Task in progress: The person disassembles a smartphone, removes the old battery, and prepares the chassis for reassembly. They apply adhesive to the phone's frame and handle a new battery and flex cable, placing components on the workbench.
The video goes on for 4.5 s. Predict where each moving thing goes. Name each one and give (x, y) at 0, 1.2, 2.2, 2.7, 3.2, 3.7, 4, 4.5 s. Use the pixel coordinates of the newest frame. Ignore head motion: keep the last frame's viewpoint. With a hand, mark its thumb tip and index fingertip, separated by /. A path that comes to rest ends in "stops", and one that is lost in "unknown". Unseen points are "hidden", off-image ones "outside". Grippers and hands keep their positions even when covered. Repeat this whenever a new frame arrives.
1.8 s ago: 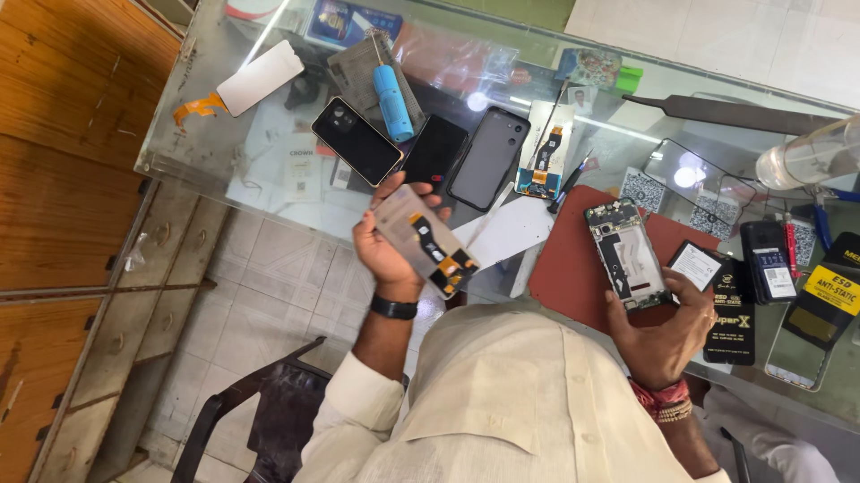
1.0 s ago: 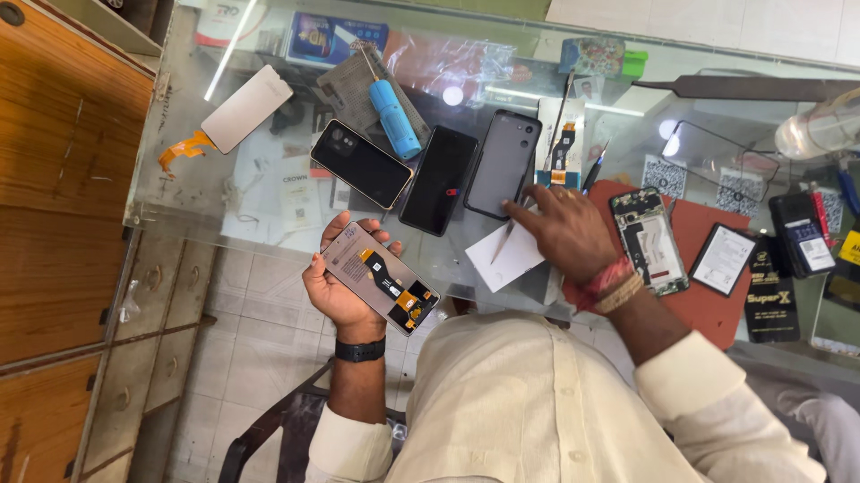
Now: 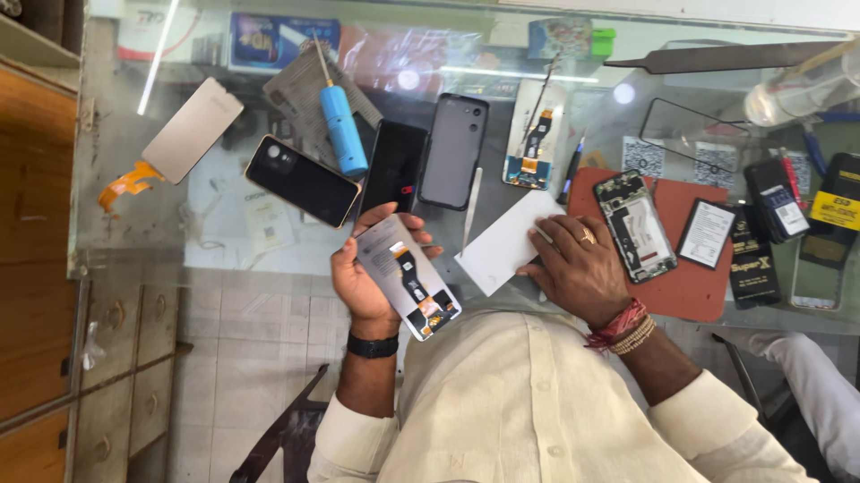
replacement display panel with flex cable: (407, 275) (371, 294) (340, 337) (342, 342) (352, 330) (437, 243) (462, 230) (501, 185)
white paper sheet: (508, 241) (474, 259) (520, 221) (456, 216) (516, 209) (475, 230) stops
left hand: (345, 241)/(390, 206) (304, 271)/(335, 226) (267, 335)/(288, 280) (264, 337)/(289, 282) (277, 319)/(300, 266) (384, 194)/(426, 160) (419, 177)/(462, 143) (450, 236)/(456, 211)
right hand: (518, 268)/(533, 231) (490, 295)/(465, 267) (566, 203)/(532, 201) (471, 233)/(461, 222) (521, 219)/(518, 204) (484, 277)/(473, 223) (495, 242)/(482, 229) (518, 209)/(517, 199)

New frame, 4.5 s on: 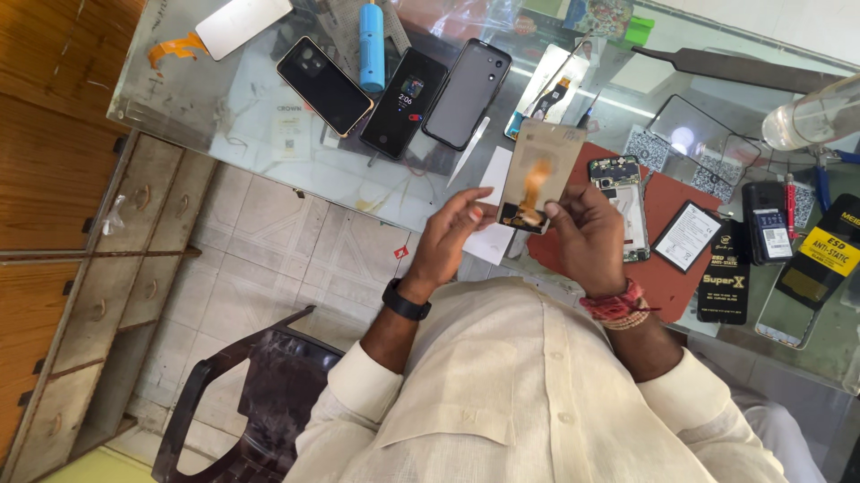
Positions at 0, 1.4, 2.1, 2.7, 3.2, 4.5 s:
replacement display panel with flex cable: (540, 176) (503, 213) (507, 199) (538, 185) stops
left hand: (477, 209)/(490, 191) (480, 274)/(478, 250) (491, 259)/(489, 240) (634, 251)/(640, 237) (606, 255)/(617, 248) (604, 268)/(616, 264)
right hand: (549, 206)/(551, 197) (513, 252)/(524, 226) (648, 265)/(660, 254) (665, 268)/(666, 232) (626, 274)/(640, 238) (650, 286)/(662, 241)

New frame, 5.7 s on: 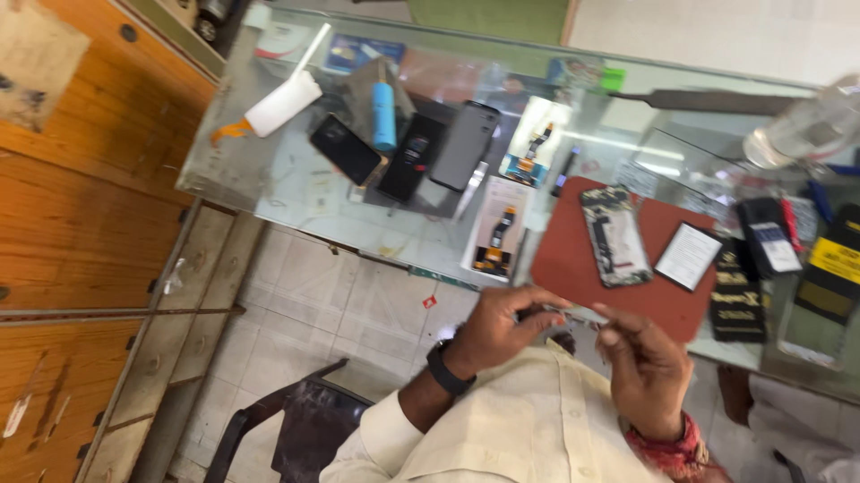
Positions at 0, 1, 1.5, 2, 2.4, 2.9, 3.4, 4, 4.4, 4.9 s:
open smartphone chassis: (615, 236) (615, 236) (615, 236) (615, 236) (615, 236) (615, 236) (615, 236) (615, 236) (713, 249) (549, 315)
left hand: (555, 322)/(562, 306) (486, 309)/(488, 297) (496, 318)/(490, 319) (496, 302)/(496, 293) (501, 301)/(511, 302) (521, 315)/(524, 316) (496, 345)/(481, 343) (497, 330)/(486, 317) (483, 330)/(478, 316) (453, 280)/(508, 236)
right hand: (609, 331)/(603, 311) (560, 364)/(545, 283) (497, 404)/(531, 303) (522, 400)/(554, 294) (483, 404)/(544, 311) (501, 407)/(558, 316) (575, 342)/(593, 319) (633, 258)/(702, 231) (636, 247)/(707, 219) (575, 326)/(523, 304)

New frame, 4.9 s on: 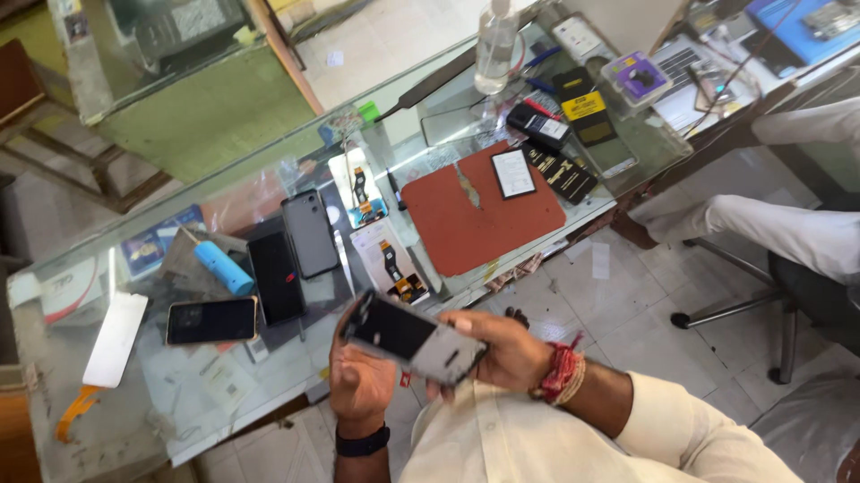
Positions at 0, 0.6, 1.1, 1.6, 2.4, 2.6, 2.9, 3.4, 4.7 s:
open smartphone chassis: (413, 338) (406, 359) (435, 317) (434, 361) (398, 470) outside outside (412, 470) (427, 353)
left hand: (352, 375)/(367, 303) (330, 368)/(387, 308) (398, 310)/(436, 267) (385, 367)/(418, 310) outside/(355, 428) outside/(343, 481) outside/(337, 479) outside/(373, 442) (361, 371)/(400, 303)
right hand: (464, 319)/(422, 339) (449, 329)/(424, 346) (438, 406)/(397, 305) (517, 461)/(437, 371) (532, 174)/(533, 154) (571, 112)/(602, 57) (562, 104)/(587, 58) (619, 159)/(624, 172) (594, 268)/(597, 271)

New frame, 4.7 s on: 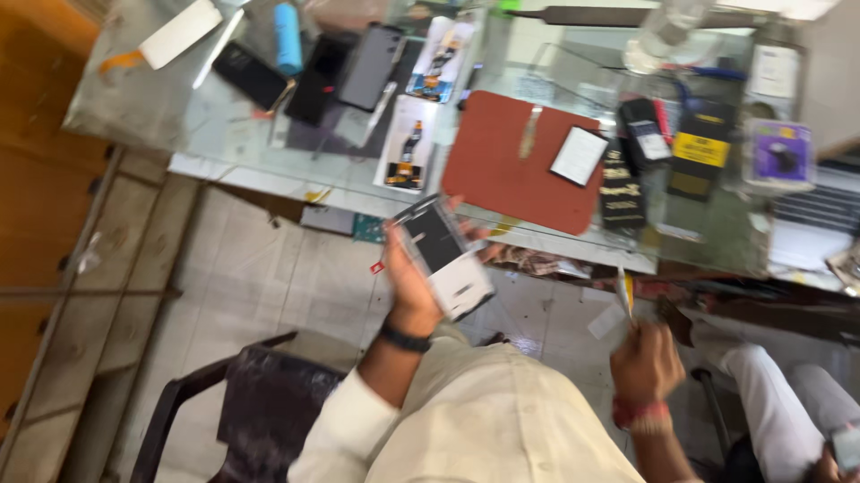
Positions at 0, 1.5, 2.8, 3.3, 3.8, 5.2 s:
open smartphone chassis: (442, 256) (480, 203) (515, 154) stops
yellow adhesive tube: (629, 306) (617, 197) (545, 236) (524, 241) (551, 235) (608, 233)
small white tube cap: hidden (648, 164) (522, 230) (487, 230) (525, 205) hidden
left hand: (383, 225)/(455, 202) (489, 187)/(484, 171) (518, 223)/(538, 207) (508, 237)/(491, 218) (534, 221)/(525, 207) (544, 147)/(546, 138)
right hand: (635, 320)/(635, 325) (592, 228)/(595, 220) (547, 255)/(535, 244) (534, 256)/(529, 249) (556, 255)/(550, 247) (616, 247)/(611, 232)

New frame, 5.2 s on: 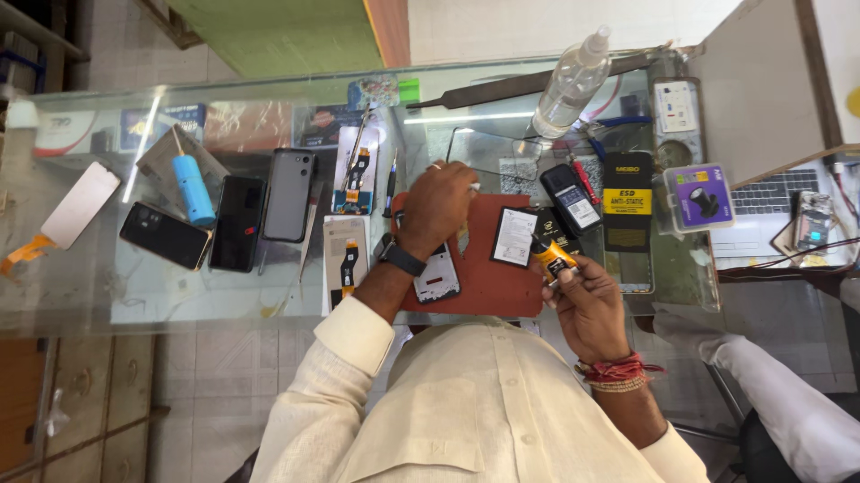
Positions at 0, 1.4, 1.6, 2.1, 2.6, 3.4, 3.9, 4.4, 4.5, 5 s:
open smartphone chassis: (431, 266) (455, 262) (460, 261) (432, 278) (430, 291) (453, 303) (443, 312) (450, 311) stops
yellow adhesive tube: (555, 259) (484, 286) (487, 286) (516, 242) (464, 258) (512, 234) (503, 245) (497, 235) stops
left hand: (471, 191)/(471, 182) (429, 237)/(433, 220) (395, 243)/(454, 223) (391, 240)/(456, 212) (396, 242)/(456, 220) (436, 243)/(452, 237) (435, 251)/(444, 250) (433, 256)/(451, 250) (430, 256)/(447, 251) (446, 252)/(447, 256)
right hand: (566, 271)/(558, 256) (498, 292)/(489, 284) (502, 293)/(492, 287) (535, 251)/(531, 234) (491, 255)/(491, 255) (529, 244)/(523, 237) (522, 255)/(519, 245) (517, 241)/(514, 230) stops

